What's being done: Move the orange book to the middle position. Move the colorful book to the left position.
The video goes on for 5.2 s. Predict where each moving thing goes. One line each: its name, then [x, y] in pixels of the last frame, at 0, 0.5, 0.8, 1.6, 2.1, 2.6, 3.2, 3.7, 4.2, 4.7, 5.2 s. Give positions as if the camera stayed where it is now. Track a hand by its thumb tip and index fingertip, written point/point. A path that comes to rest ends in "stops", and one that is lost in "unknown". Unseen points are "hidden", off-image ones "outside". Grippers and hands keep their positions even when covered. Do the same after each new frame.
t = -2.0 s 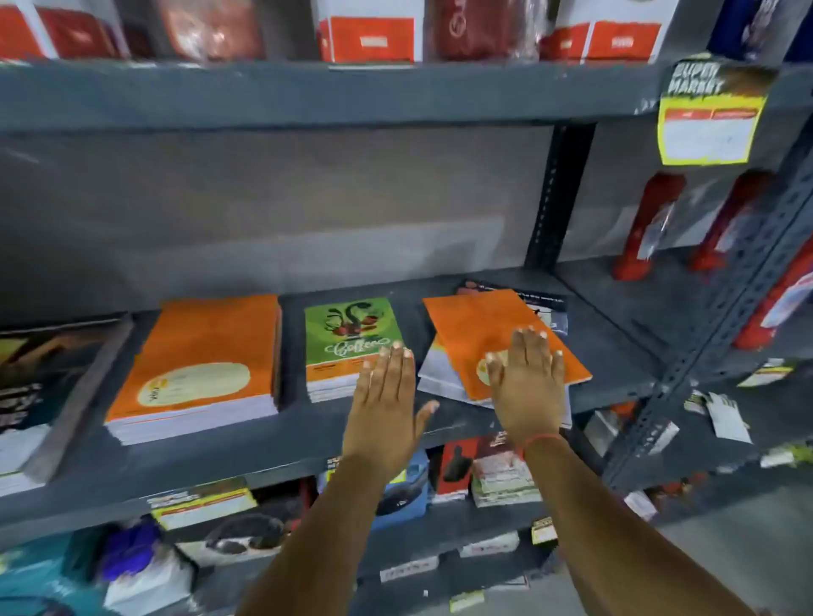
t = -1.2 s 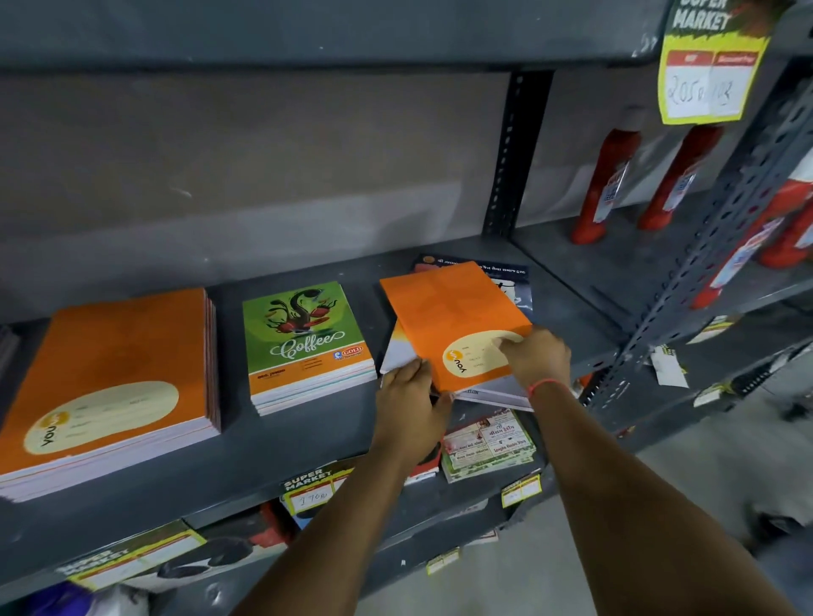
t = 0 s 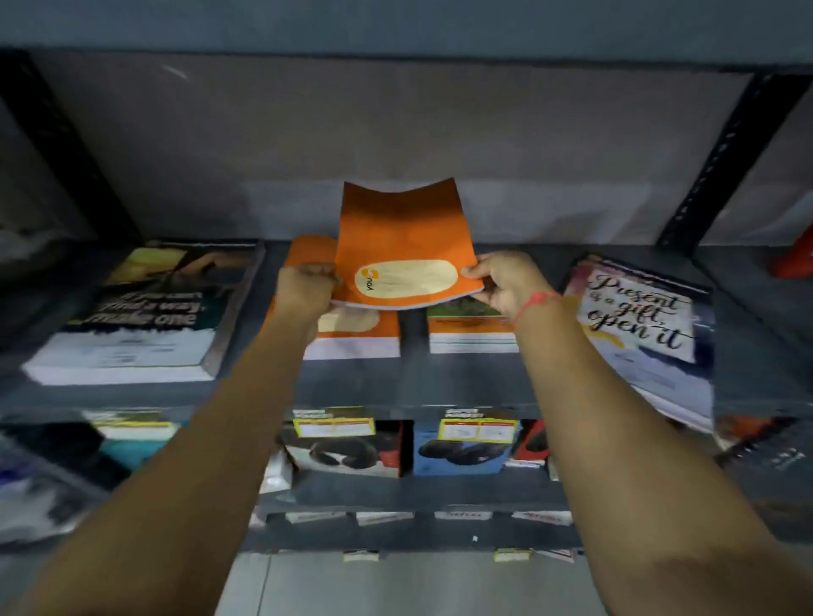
orange notebook: [404, 248] [326, 278] [329, 285] stops
colorful "Present is a gift" notebook: [642, 330] [642, 330] [642, 330] [642, 330] [632, 327] [646, 322] [423, 246] [156, 259] [166, 294] [162, 300] [150, 305]
left hand: [333, 284]/[346, 272] [257, 306]/[262, 298] [252, 303]/[265, 298] [418, 290]/[431, 285] [563, 334]/[553, 332] [577, 330]/[561, 329] [354, 285]/[343, 281] [51, 308]/[36, 299] [53, 328]/[67, 328] [26, 334]/[44, 338] [150, 281]/[175, 277]
right hand: [457, 279]/[459, 266] [364, 309]/[377, 302] [372, 311]/[389, 307] [522, 284]/[512, 281] [659, 366]/[693, 383] [735, 348]/[722, 363] [482, 268]/[487, 268] [199, 300]/[209, 291] [185, 324]/[204, 321] [170, 330]/[203, 330] [289, 289]/[297, 274]

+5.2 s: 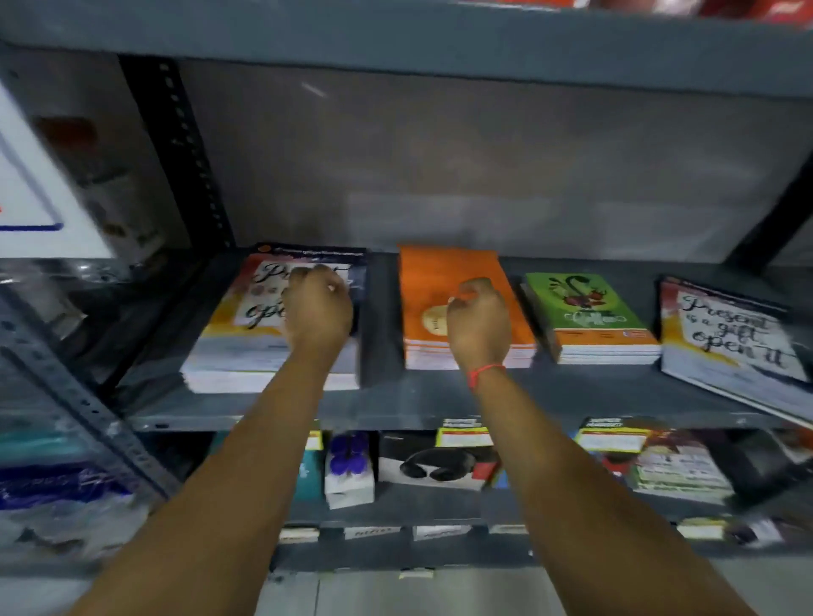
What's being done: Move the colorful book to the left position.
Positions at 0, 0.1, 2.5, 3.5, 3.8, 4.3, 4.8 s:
colorful "Present is a gift" notebook: [734, 345] [734, 345] [321, 270] [302, 302] [298, 305] stops
left hand: [329, 287]/[344, 284] [415, 287]/[432, 285] [224, 313]/[215, 313] [203, 332]/[209, 329] [197, 358]/[193, 346] [205, 368]/[190, 348] [209, 374]/[191, 349]
right hand: [463, 298]/[462, 284] [540, 294]/[537, 283] [371, 310]/[375, 299] [346, 338]/[363, 334] [327, 375]/[364, 342] [334, 372]/[363, 338] [331, 375]/[360, 336]

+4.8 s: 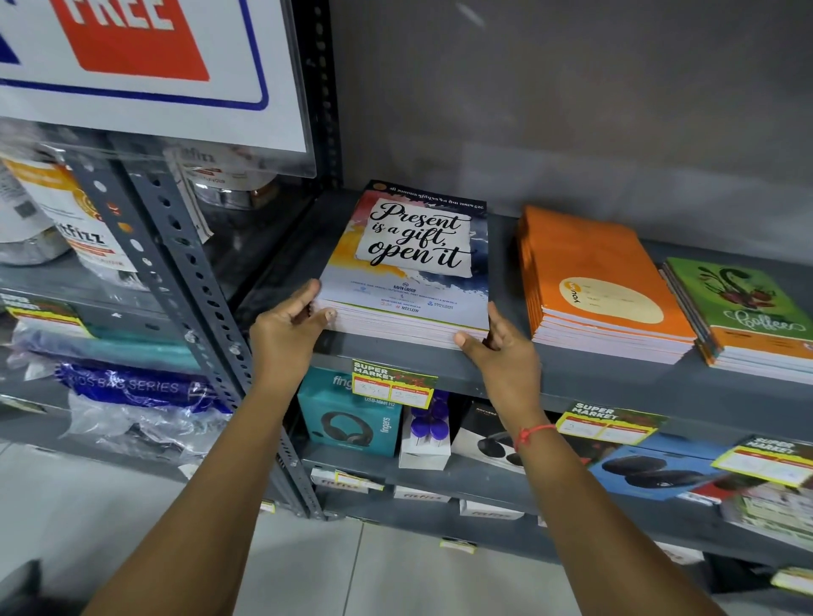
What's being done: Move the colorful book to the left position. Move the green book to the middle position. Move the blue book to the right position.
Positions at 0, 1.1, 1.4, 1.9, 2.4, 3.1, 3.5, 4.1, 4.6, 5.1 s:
left hand: [330, 310]/[313, 282] [319, 306]/[309, 286] [385, 291]/[376, 267] [561, 327]/[529, 291] [568, 321]/[540, 293] [575, 318]/[545, 299] [614, 313]/[575, 282] [769, 350]/[721, 322] [764, 350]/[724, 328] outside
right hand: [456, 333]/[487, 297] [464, 328]/[489, 303] [526, 337]/[536, 316] [663, 344]/[689, 317] [669, 339]/[690, 307] [675, 336]/[687, 314] [702, 348]/[719, 322] outside outside outside

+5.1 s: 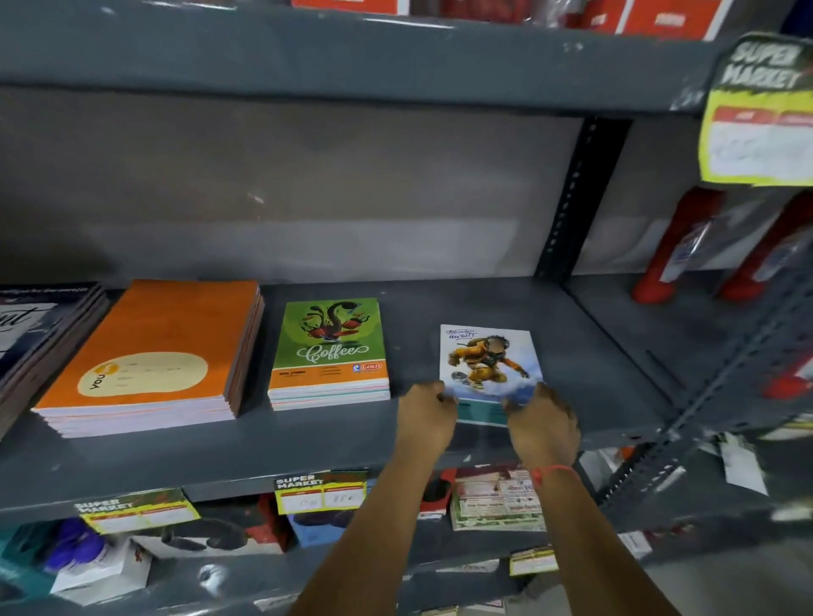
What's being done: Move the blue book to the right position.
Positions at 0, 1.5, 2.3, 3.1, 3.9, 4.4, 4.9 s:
small blue notebook with snowboarding monkey: [490, 370] [332, 333] stops
left hand: [444, 394]/[451, 396] [268, 360]/[266, 349] [279, 388]/[268, 362] [277, 387]/[266, 361] [282, 390]/[268, 366] [270, 397]/[257, 367] [35, 431]/[2, 394]
right hand: [507, 402]/[534, 389] [379, 350]/[381, 335] [367, 383]/[378, 353] [371, 379]/[389, 346] [371, 383]/[380, 359] [370, 390]/[397, 357] [191, 409]/[241, 372]

